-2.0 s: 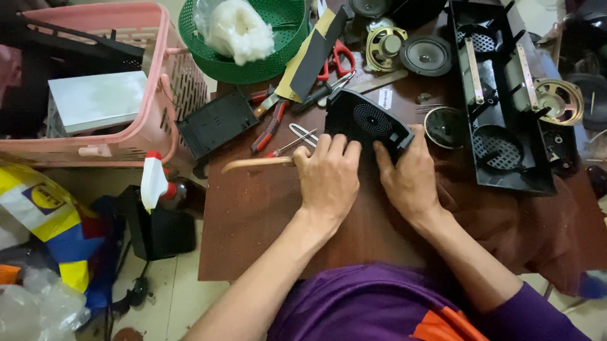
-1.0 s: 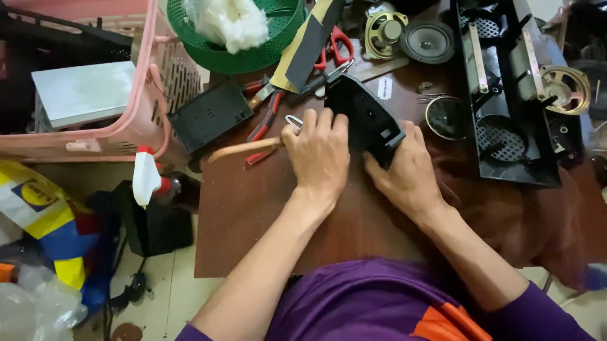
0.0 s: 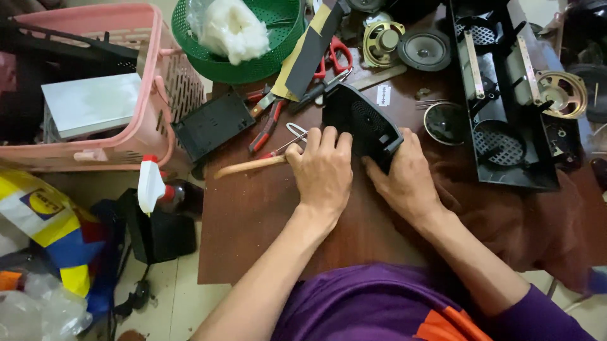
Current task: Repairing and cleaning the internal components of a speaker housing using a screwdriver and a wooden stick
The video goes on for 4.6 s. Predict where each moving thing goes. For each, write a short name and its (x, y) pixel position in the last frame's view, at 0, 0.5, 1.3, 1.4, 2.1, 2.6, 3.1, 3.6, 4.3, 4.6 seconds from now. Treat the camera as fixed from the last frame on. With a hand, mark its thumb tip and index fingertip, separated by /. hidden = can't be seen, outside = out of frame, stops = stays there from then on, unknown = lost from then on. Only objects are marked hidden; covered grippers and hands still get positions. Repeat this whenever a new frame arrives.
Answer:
long knife with light wooden handle: (287, 157) (285, 153) (288, 148) (278, 140) (278, 155) (275, 152) (301, 174) (278, 152) (283, 148) (282, 153)
left hand: (339, 145)/(347, 143) (336, 142)/(344, 139) (338, 141)/(347, 139) (328, 129)/(336, 126) (330, 139)/(338, 135) (327, 142)/(335, 135) (352, 162)/(362, 155) (327, 141)/(336, 131) (326, 136)/(333, 125) (316, 135)/(322, 129)
right hand: (365, 161)/(387, 138) (363, 159)/(387, 136) (364, 158)/(387, 133) (362, 158)/(387, 133) (361, 159)/(386, 134) (361, 158)/(387, 133) (362, 160)/(386, 134) (361, 158)/(388, 133) (351, 167)/(380, 137) (354, 166)/(382, 149)

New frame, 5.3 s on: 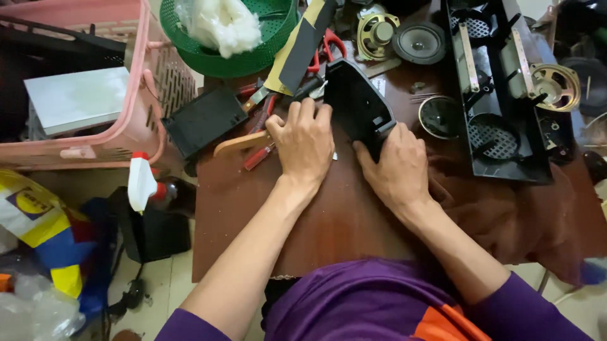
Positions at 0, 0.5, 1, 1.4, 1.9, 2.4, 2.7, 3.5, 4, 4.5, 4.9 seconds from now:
black plastic speaker housing: (358, 102) (357, 102) (358, 100) (358, 100) (358, 103) (358, 103) (358, 103) (358, 100) (361, 100) (348, 111) (357, 93)
long knife with light wooden handle: (283, 134) (287, 152) (277, 141) (276, 149) (285, 144) (288, 152) (281, 133) (281, 123) (298, 144) (273, 177) (299, 199)
left hand: (322, 118)/(325, 114) (334, 146)/(339, 143) (321, 126)/(330, 124) (320, 135)/(328, 131) (333, 133)/(339, 133) (335, 147)/(343, 143) (324, 118)/(331, 117) (331, 109)/(336, 112) (349, 137)/(354, 135) (311, 153)/(313, 137) (343, 197)/(348, 188)
right hand: (354, 148)/(383, 140) (354, 146)/(381, 138) (356, 145)/(383, 137) (354, 145)/(382, 138) (358, 146)/(383, 139) (354, 148)/(383, 141) (354, 148)/(383, 141) (357, 145)/(382, 140) (363, 152)/(384, 140) (362, 150)/(387, 116) (365, 118)/(385, 114)

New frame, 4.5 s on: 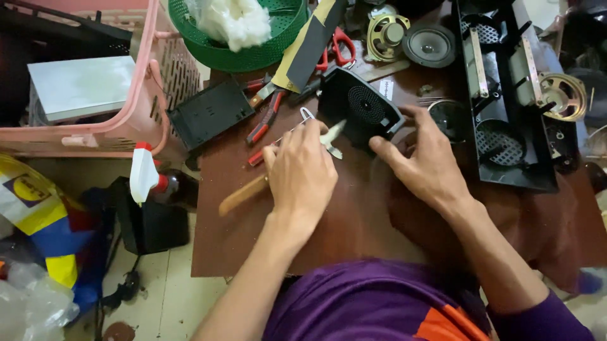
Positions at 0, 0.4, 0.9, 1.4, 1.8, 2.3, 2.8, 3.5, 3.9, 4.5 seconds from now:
black plastic speaker housing: (359, 107) (370, 89) (397, 72) (373, 95) (340, 95) (338, 85) (309, 95) (307, 99) (350, 86) (311, 105)
long knife with light wooden handle: (281, 171) (306, 194) stops
left hand: (320, 149)/(323, 132) (352, 194)/(357, 185) (353, 166)/(353, 157) (348, 161)/(365, 126) (320, 148)/(340, 129) (255, 142)/(255, 125) (303, 153)/(315, 121) (299, 154)/(307, 146) (232, 131)/(234, 152) (326, 128)/(326, 159)
right hand: (373, 147)/(399, 114) (377, 115)/(398, 112) (388, 100)/(404, 109) (373, 126)/(391, 126) (345, 128)/(363, 127) (346, 121)/(358, 109) (326, 126)/(343, 118) (317, 130)/(340, 125) (356, 114)/(370, 114) (321, 139)/(345, 130)

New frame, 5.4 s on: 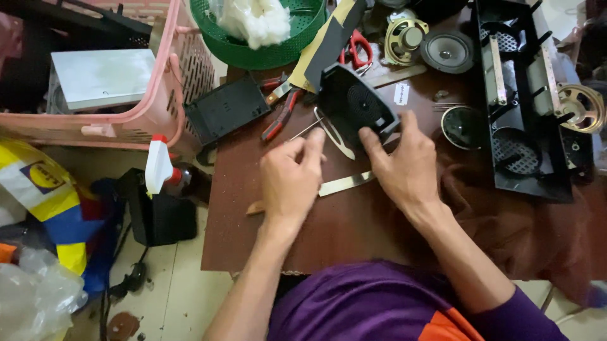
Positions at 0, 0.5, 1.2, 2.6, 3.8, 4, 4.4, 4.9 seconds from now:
black plastic speaker housing: (357, 106) (354, 107) (424, 75) (413, 102) (393, 100) stops
blue toothbrush: hidden hidden hidden (343, 43) (348, 155) (360, 152) (358, 159) (364, 158)
yellow and black sandpaper: (327, 45) (327, 45) (352, 37) (366, 63) (345, 72) stops
left hand: (322, 135)/(324, 163) (330, 127)/(331, 119) (350, 88)/(350, 79) (340, 57)/(332, 44) (340, 166)/(342, 169) (347, 163)/(355, 162) (354, 170)/(358, 159) (359, 172)/(364, 156)
right hand: (363, 135)/(389, 124) (374, 136)/(390, 127) (426, 111)/(440, 109) (415, 135)/(432, 128) (402, 133)/(425, 118) (404, 132)/(425, 118) stops

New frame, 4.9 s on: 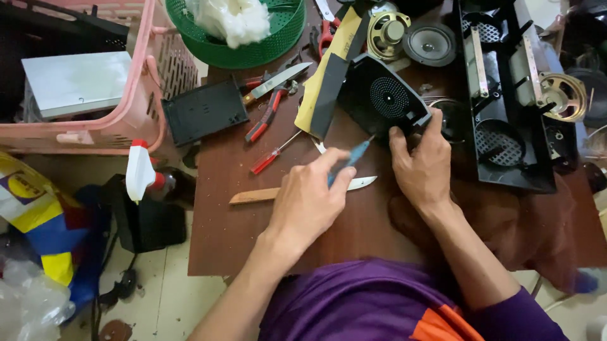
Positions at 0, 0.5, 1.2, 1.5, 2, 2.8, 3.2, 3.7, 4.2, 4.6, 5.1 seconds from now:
black plastic speaker housing: (382, 99) (380, 99) (377, 104) (397, 91) (412, 85) (380, 112) (367, 119) stops
long knife with light wooden handle: (303, 190) (303, 190) (303, 190) (303, 190) (303, 190) (304, 191) (299, 186) (304, 145) (311, 137) stops
blue toothbrush: (351, 159) (334, 128) (347, 156) (344, 151) (304, 132) (297, 120) stops
left hand: (346, 174)/(352, 158) (323, 145)/(330, 136) (336, 163)/(349, 157) (328, 163)/(337, 156) (294, 143)/(301, 144) (349, 192)/(346, 178) (338, 161)/(346, 148) (353, 137)/(360, 136) (362, 147)/(362, 151) (360, 131)/(362, 136) (364, 130)/(362, 134)
right hand: (393, 130)/(414, 115) (393, 128)/(411, 115) (396, 131)/(410, 120) (415, 122)/(424, 115) (426, 115)/(434, 107) (410, 121)/(409, 117) (391, 129)/(397, 125) (390, 125)/(395, 127) (391, 126)/(395, 125) (388, 124)/(393, 121) (388, 123)/(390, 122)

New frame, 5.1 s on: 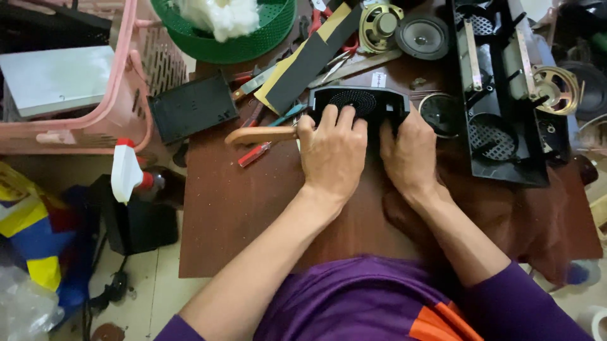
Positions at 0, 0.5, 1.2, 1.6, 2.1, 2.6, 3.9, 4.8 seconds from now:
black plastic speaker housing: (358, 112) (361, 107) (360, 111) (363, 111) (376, 94) (408, 79) (382, 95) (363, 112)
long knife with light wooden handle: (302, 133) (302, 131) (306, 138) (307, 138) (295, 155) (320, 212) (338, 187) (328, 151)
left hand: (359, 125)/(357, 130) (358, 123)/(359, 129) (363, 140)/(362, 144) (363, 140)/(363, 144) (351, 157)/(357, 163) (369, 194)/(369, 191) (361, 153)/(362, 142) (358, 142)/(364, 139)
right hand: (383, 119)/(385, 117) (381, 119)/(388, 115) (385, 122)/(389, 118) (385, 118)/(390, 114) (402, 116)/(406, 114) (414, 117)/(413, 109) (412, 117)/(412, 110) (391, 115)/(393, 112)

